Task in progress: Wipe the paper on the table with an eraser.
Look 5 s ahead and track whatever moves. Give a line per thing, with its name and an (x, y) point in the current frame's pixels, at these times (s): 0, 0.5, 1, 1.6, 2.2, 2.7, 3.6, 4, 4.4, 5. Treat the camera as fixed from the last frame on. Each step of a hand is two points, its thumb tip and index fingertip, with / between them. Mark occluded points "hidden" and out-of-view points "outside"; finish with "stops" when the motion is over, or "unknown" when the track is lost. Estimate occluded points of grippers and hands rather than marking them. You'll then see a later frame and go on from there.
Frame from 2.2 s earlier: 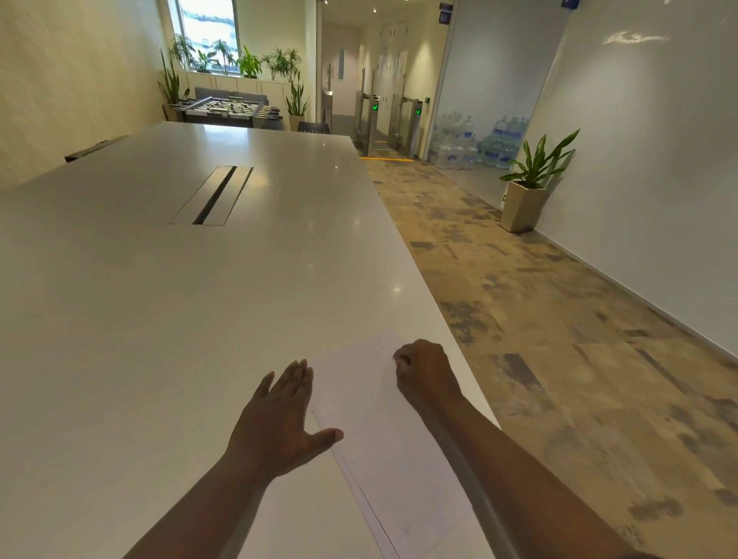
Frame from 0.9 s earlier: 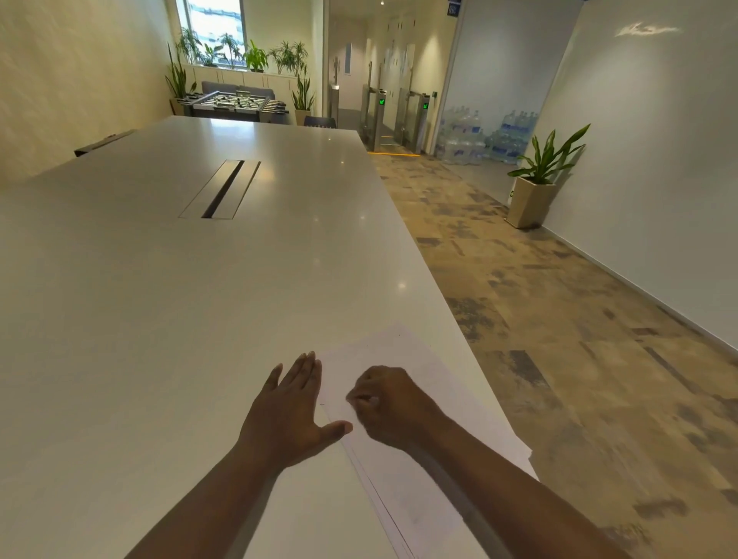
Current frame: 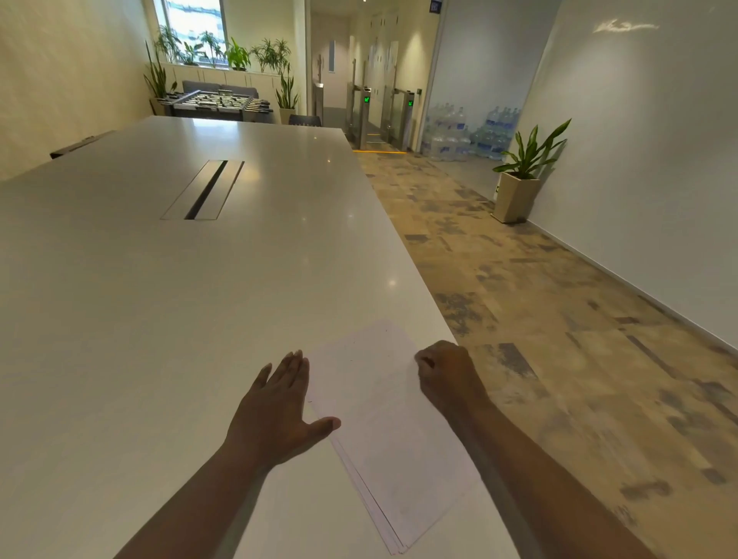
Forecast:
small white eraser: (421, 361) (394, 376) (399, 372) (353, 410) (349, 401) (372, 400) (384, 409) (385, 407) (361, 415) (338, 412)
right hand: (436, 369)/(438, 374) (410, 379)/(415, 395) (413, 376)/(412, 393) (362, 409)/(363, 427) (357, 399)/(358, 414) (377, 396)/(373, 407) (389, 404)/(386, 417) (392, 404)/(397, 425) (367, 411)/(368, 427) (345, 407)/(340, 413)

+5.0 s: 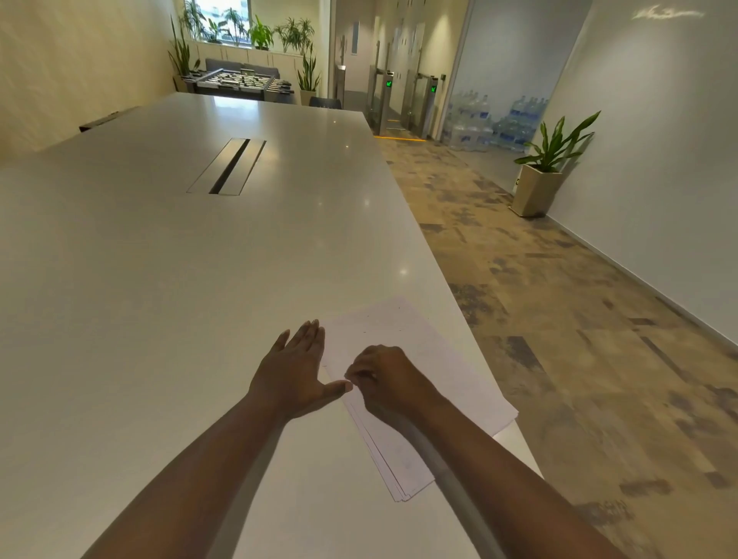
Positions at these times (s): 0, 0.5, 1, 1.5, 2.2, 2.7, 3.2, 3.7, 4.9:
small white eraser: (352, 377) (416, 354) (409, 350) (395, 362) (427, 336) (413, 362) (438, 349) (411, 354) (387, 377)
right hand: (358, 373)/(353, 379) (431, 361)/(429, 375) (421, 354)/(426, 365) (407, 360)/(406, 375) (438, 342)/(445, 343) (425, 364)/(432, 379) (452, 359)/(452, 368) (427, 359)/(427, 373) (402, 374)/(410, 393)

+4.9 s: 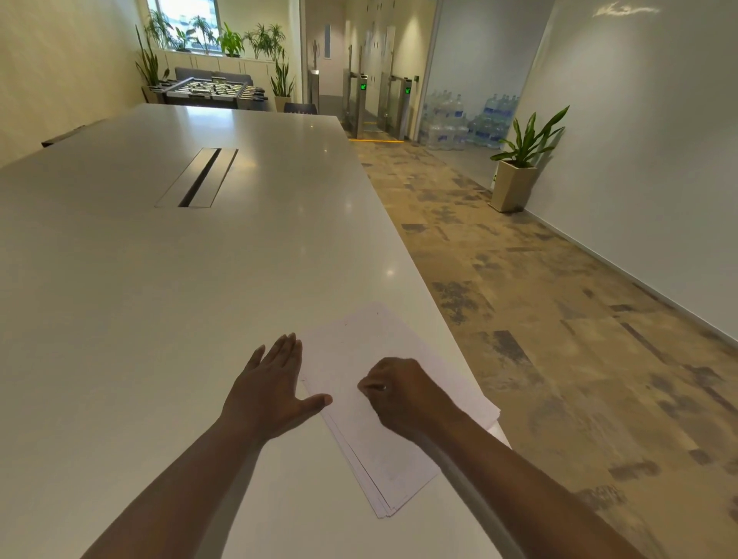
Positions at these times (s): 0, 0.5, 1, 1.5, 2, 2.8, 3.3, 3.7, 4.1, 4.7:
small white eraser: (366, 387) (366, 379) (381, 377) (387, 375) (388, 374) (423, 358) (425, 361) (398, 373) (396, 380) (390, 392)
left hand: (328, 393)/(295, 336) (328, 393)/(295, 336) (329, 395)/(295, 337) (329, 394)/(295, 336) (328, 394)/(296, 336) (328, 393)/(295, 336) (328, 392)/(295, 335) (328, 393)/(294, 335) (329, 394)/(299, 336) (348, 419)/(307, 358)
right hand: (382, 383)/(390, 402) (377, 375)/(381, 397) (392, 379)/(391, 398) (401, 376)/(403, 395) (398, 374)/(399, 391) (435, 367)/(436, 379) (436, 368)/(444, 375) (405, 370)/(393, 367) (407, 377)/(390, 364) (386, 390)/(397, 392)

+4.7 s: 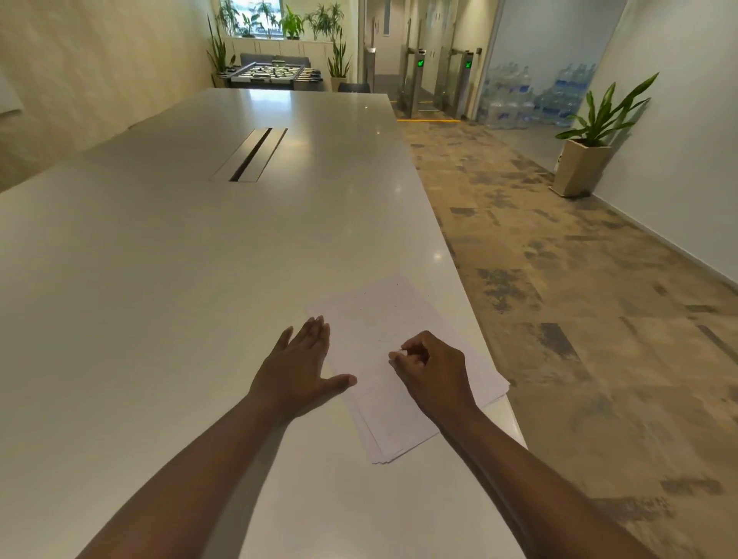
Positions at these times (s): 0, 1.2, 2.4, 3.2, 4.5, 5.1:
small white eraser: (398, 355) (370, 367) (381, 373) (367, 390) (410, 351) (392, 353)
left hand: (354, 374)/(325, 319) (349, 379)/(321, 319) (341, 366)/(323, 320) (347, 374)/(321, 320) stops
right hand: (394, 353)/(404, 356) (371, 363)/(374, 381) (382, 372)/(378, 382) (371, 388)/(366, 400) (422, 355)/(423, 371) (400, 354)/(398, 375)

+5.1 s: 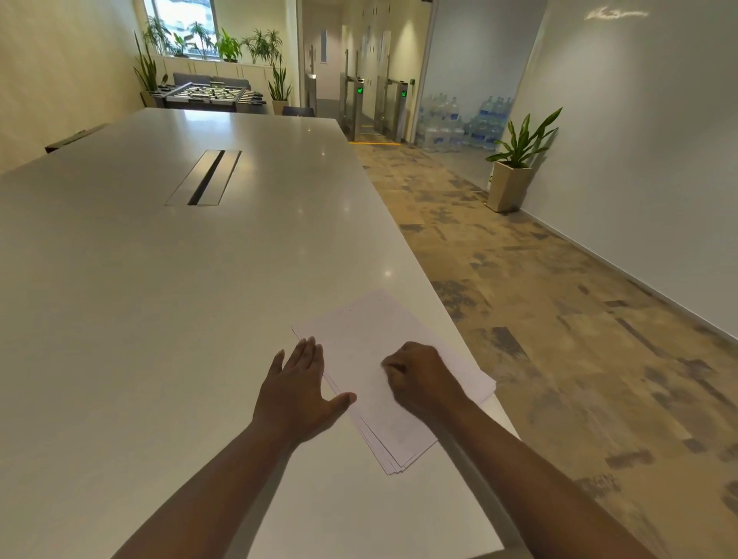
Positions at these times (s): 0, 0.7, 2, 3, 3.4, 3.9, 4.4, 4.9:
small white eraser: (389, 365) (412, 357) (414, 370) (393, 384) (406, 365) (374, 377) (394, 368) (402, 368)
right hand: (396, 366)/(397, 386) (423, 355)/(434, 373) (423, 368)/(426, 381) (403, 383)/(412, 399) (416, 368)/(423, 386) (381, 377)/(385, 398) (401, 369)/(406, 390) (408, 368)/(415, 387)

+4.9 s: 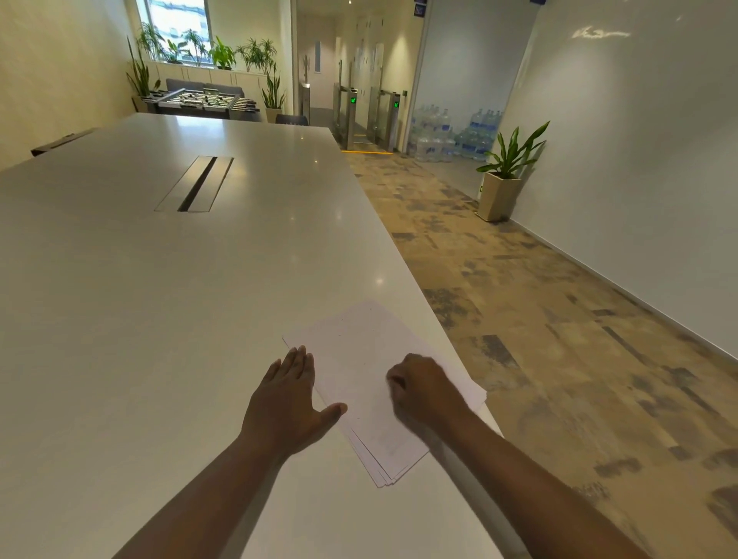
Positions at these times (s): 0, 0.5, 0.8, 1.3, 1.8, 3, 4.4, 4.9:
small white eraser: (393, 377) (375, 400) (382, 401) (428, 375) (405, 378) (384, 380) (346, 395) (401, 373)
stack of white paper sheets: (378, 387) (378, 387) (378, 387) (378, 387) (378, 387) (376, 379) (370, 369) (370, 369)
right hand: (399, 377)/(406, 397) (384, 398)/(391, 421) (391, 402)/(401, 425) (440, 381)/(448, 391) (416, 383)/(425, 396) (396, 386)/(383, 373) (354, 392)/(351, 403) (404, 372)/(395, 384)

